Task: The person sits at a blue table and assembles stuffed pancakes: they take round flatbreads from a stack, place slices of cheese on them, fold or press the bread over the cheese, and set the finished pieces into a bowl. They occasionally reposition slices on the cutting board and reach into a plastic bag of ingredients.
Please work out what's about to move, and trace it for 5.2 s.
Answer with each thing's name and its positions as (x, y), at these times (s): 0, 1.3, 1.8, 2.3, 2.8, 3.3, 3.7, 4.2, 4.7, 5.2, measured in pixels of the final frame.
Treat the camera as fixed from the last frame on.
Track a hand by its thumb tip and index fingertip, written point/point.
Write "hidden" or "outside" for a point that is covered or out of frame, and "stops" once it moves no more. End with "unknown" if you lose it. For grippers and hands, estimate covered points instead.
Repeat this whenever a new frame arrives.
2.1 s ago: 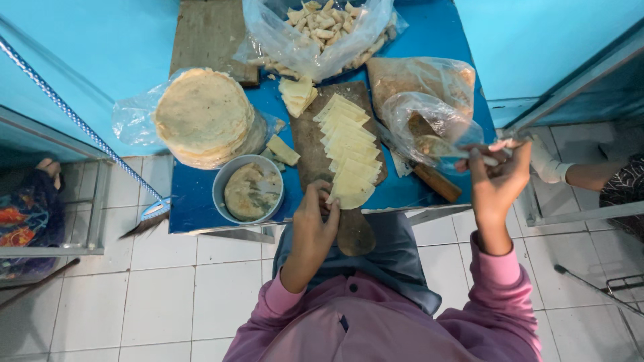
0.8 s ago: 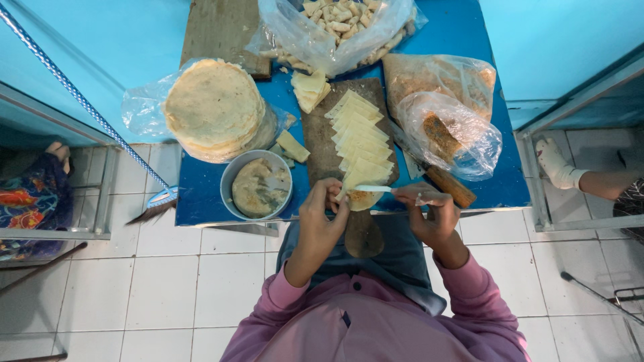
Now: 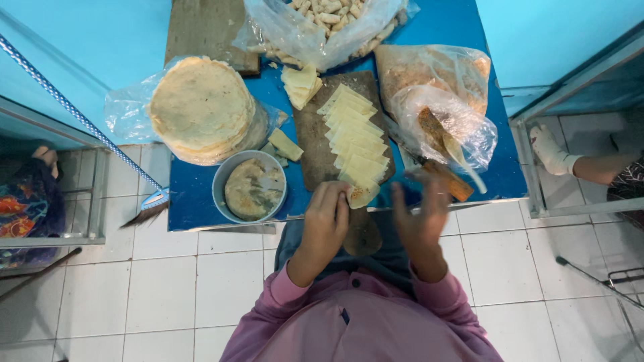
triangular pastry wrapper: (360, 193) (360, 196) (360, 194) (359, 190) (358, 188) (354, 187) (353, 186) (348, 182) (361, 177) hidden
left hand: (342, 196)/(346, 187) (354, 203)/(356, 192) (353, 202)/(356, 191) (350, 198)/(353, 190) (347, 194)/(353, 188) (346, 186)/(351, 180) (345, 185)/(346, 177) (332, 172)/(335, 152) (366, 183)/(347, 148) (350, 188)/(341, 162)
right hand: (395, 184)/(411, 174) (374, 207)/(369, 194) (368, 198)/(375, 180) (366, 194)/(367, 176) (366, 188)/(360, 162) (362, 188)/(361, 168) (357, 179)/(351, 159) (353, 171)/(348, 149) (374, 181)/(377, 141) (412, 117)/(421, 69)

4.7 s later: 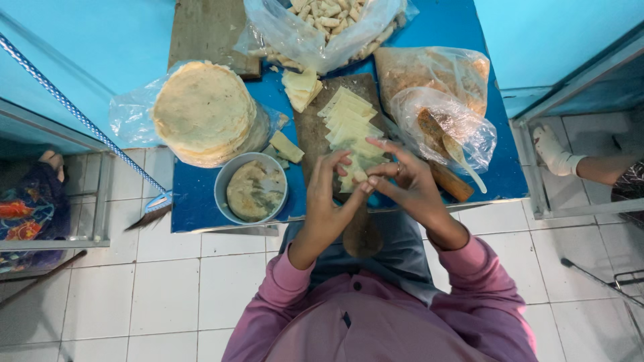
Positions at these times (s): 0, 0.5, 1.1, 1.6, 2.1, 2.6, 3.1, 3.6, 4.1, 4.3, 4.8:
white plastic spoon: (462, 161) (457, 155) (451, 149) (459, 145) (459, 133) (468, 142) (395, 180) (381, 182) (380, 182) (412, 171) (459, 156)
triangular pastry wrapper: hidden (362, 173) (362, 173) (358, 177) (355, 182) (354, 184) (352, 184) (357, 188) stops
left hand: (367, 184)/(348, 150) (352, 190)/(342, 164) (348, 186)/(342, 182) (338, 183)/(338, 176) (339, 190)/(336, 174) (342, 193)/(336, 174) (339, 194)/(335, 173) (342, 191)/(335, 171) (342, 192)/(336, 170) (344, 192)/(336, 171) (337, 194)/(343, 179)
right hand: (375, 182)/(378, 142) (412, 119)/(420, 71) (457, 165)/(467, 151) (466, 149)/(480, 136) (471, 137)/(482, 118) (480, 139)/(499, 126) (411, 177)/(428, 168) (394, 185)/(410, 182) (393, 188)/(408, 184) (431, 179)/(456, 176) (421, 176)/(429, 173)

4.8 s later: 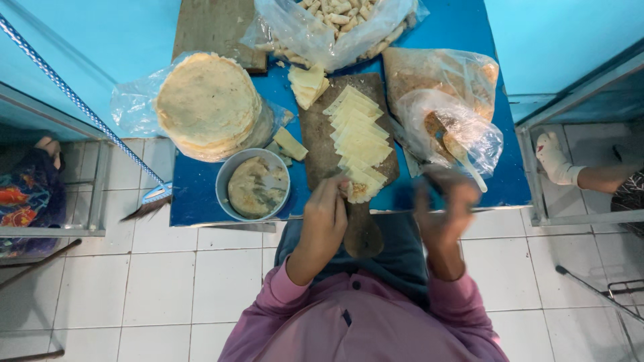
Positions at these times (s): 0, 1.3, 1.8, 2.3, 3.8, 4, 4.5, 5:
left hand: (338, 194)/(344, 179) (354, 193)/(357, 183) (355, 206)/(356, 189) (354, 199)/(355, 189) (350, 192)/(352, 185) (348, 189)/(351, 184) (348, 184)/(349, 178) (343, 181)/(346, 175)
right hand: (423, 179)/(431, 176) (363, 202)/(385, 172) (369, 195)/(368, 163) (367, 197)/(362, 177) (365, 189)/(356, 163) (365, 183)/(350, 156) (363, 176)/(347, 153) (355, 180)/(348, 157)

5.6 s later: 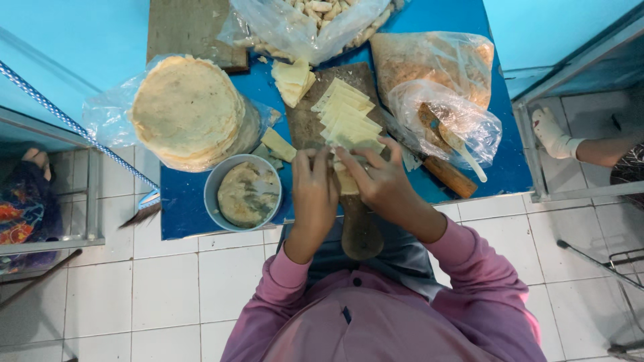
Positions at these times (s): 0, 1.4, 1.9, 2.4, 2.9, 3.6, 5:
white plastic spoon: (462, 150) (455, 128) (459, 140) (462, 123) (472, 141) (377, 174) (460, 142)
triangular pastry wrapper: hidden (361, 163) (358, 168) (355, 172) stops
left hand: (329, 171)/(329, 148) (340, 162)/(336, 159) (339, 172)/(332, 156) (336, 177)/(331, 163) (335, 178)/(331, 164) (333, 178)/(327, 163) (342, 188)/(345, 176)
right hand: (355, 178)/(342, 148) (450, 133)/(463, 122) (464, 152)/(476, 134) (473, 131)/(480, 125) (489, 136)/(508, 128) (385, 175)/(397, 168) (375, 180)/(382, 168)

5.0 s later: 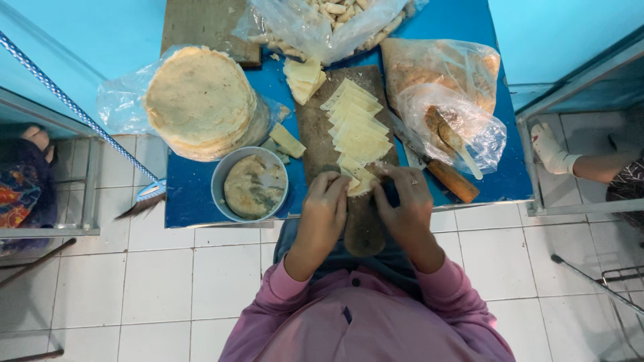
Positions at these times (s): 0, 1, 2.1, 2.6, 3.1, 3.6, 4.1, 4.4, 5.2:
triangular pastry wrapper: (357, 179) (355, 179) (355, 177) (354, 175) (352, 169) (351, 168) (349, 163) (343, 158) hidden
left hand: (344, 189)/(347, 178) (348, 189)/(350, 177) (347, 183)/(349, 178) (350, 186)/(351, 177) (348, 178)/(350, 171) (343, 172)/(348, 168) (342, 169)/(342, 164) (330, 156)/(333, 138) (352, 177)/(341, 146)
right hand: (376, 183)/(385, 172) (359, 196)/(365, 176) (363, 181)/(359, 151) (362, 185)/(358, 159) (362, 173)/(349, 149) (362, 176)/(351, 145) (363, 174)/(354, 150) (352, 163)/(344, 134) (392, 135)/(396, 62)

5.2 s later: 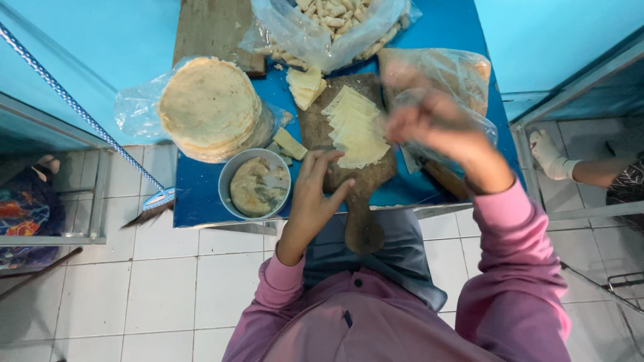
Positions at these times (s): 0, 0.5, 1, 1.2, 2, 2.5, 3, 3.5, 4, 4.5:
white plastic spoon: (457, 153) (456, 152) (457, 131) (456, 127) (416, 169) (380, 179) (379, 181) (467, 160) (450, 147) (450, 147)
triangular pastry wrapper: (363, 153) (363, 153) (361, 152) (359, 163) (354, 179) stops
left hand: (353, 182)/(341, 152) (344, 163)/(337, 155) (342, 160)/(342, 148) (338, 166)/(336, 155) (335, 187)/(331, 170) (338, 185)/(334, 170) (339, 187)/(336, 172) (337, 186)/(343, 176) (347, 189)/(349, 179) (351, 192)/(354, 180)
right hand: (390, 140)/(392, 71) (459, 167)/(470, 150) (466, 136)/(477, 126) (462, 133)/(471, 123) (438, 172)/(457, 162) (392, 184)/(408, 183) (394, 189)/(407, 188) (483, 173)/(498, 167) (374, 188)/(386, 177) (363, 187)/(378, 170)

